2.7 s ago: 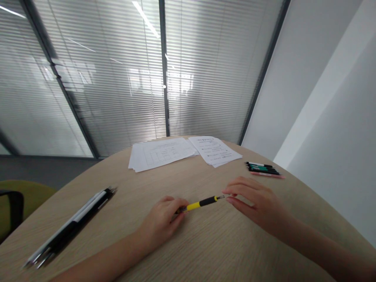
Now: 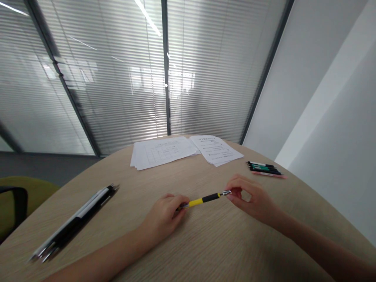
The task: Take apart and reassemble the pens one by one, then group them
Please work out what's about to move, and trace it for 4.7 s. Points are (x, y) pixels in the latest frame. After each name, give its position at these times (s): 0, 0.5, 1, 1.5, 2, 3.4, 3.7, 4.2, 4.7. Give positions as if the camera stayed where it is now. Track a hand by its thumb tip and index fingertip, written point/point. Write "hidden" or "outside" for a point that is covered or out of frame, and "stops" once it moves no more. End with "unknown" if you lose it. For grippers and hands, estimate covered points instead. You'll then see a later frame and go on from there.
yellow pen with black grip: (200, 201) (200, 201) (201, 202) (200, 203) (200, 206) (195, 210) (195, 210) (202, 193) (205, 193)
silver pen tip cone: (227, 193) (223, 193) (223, 196) (222, 198) (222, 203) (217, 211) (217, 211) (226, 192) (228, 192)
left hand: (183, 209)/(188, 206) (183, 209)/(188, 206) (184, 209)/(189, 207) (184, 209)/(188, 208) (183, 208)/(187, 211) (190, 215)/(195, 207) (187, 211)/(193, 210) (178, 188)/(183, 199) (186, 200)/(187, 194)
right hand: (229, 195)/(227, 195) (227, 195)/(224, 196) (226, 198)/(224, 198) (224, 199)/(223, 202) (221, 202)/(229, 213) (213, 207)/(222, 226) (213, 207)/(222, 225) (222, 188)/(230, 205) (225, 187)/(229, 201)

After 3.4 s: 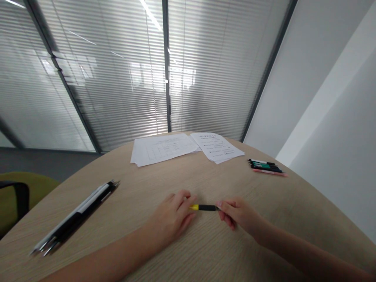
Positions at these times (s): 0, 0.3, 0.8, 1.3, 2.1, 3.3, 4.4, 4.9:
yellow pen with black grip: (196, 207) (195, 207) (203, 190) (206, 190) (205, 195) (198, 191) (163, 212) (168, 211)
silver pen tip cone: (217, 208) (218, 208) (227, 189) (228, 189) (227, 195) (222, 201) (173, 239) (177, 241)
left hand: (190, 212)/(196, 204) (187, 208)/(194, 206) (179, 184)/(183, 196) (187, 197)/(187, 191) (181, 204)/(189, 201) (181, 185)/(183, 187) (157, 178)/(155, 192) (160, 179)/(164, 192)
right hand: (214, 204)/(222, 222) (214, 203)/(223, 221) (223, 185)/(230, 202) (226, 184)/(229, 198) (222, 189)/(232, 206) (218, 196)/(220, 212) (219, 198)/(216, 212) (217, 199)/(215, 212)

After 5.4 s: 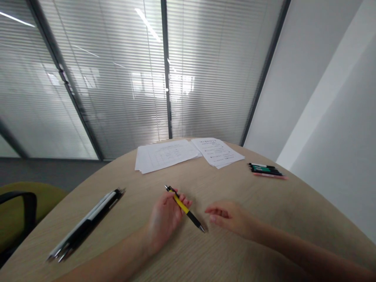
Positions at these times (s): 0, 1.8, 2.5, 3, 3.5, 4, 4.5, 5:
yellow pen with black grip: (184, 208) (266, 176) (266, 175) (270, 175) stops
white pen with black grip: (92, 215) (92, 215) (92, 215) (92, 215) (96, 216) (100, 216) (164, 187) (205, 195)
black pen: (93, 223) (93, 223) (93, 223) (93, 223) (93, 223) (115, 225) (118, 219) (118, 219)
left hand: (177, 194)/(176, 193) (198, 212)/(197, 209) (200, 217)/(201, 226) (191, 227)/(199, 221) (120, 186)/(113, 190) (122, 189)/(119, 194) (153, 163)/(155, 172) (197, 207)/(193, 207)
right hand: (210, 219)/(205, 216) (275, 177)/(266, 175) (276, 177)/(269, 176) (223, 200)/(217, 199) (223, 203)/(217, 203) (224, 203)/(217, 204) (222, 202)/(216, 203) (230, 185)/(219, 183)

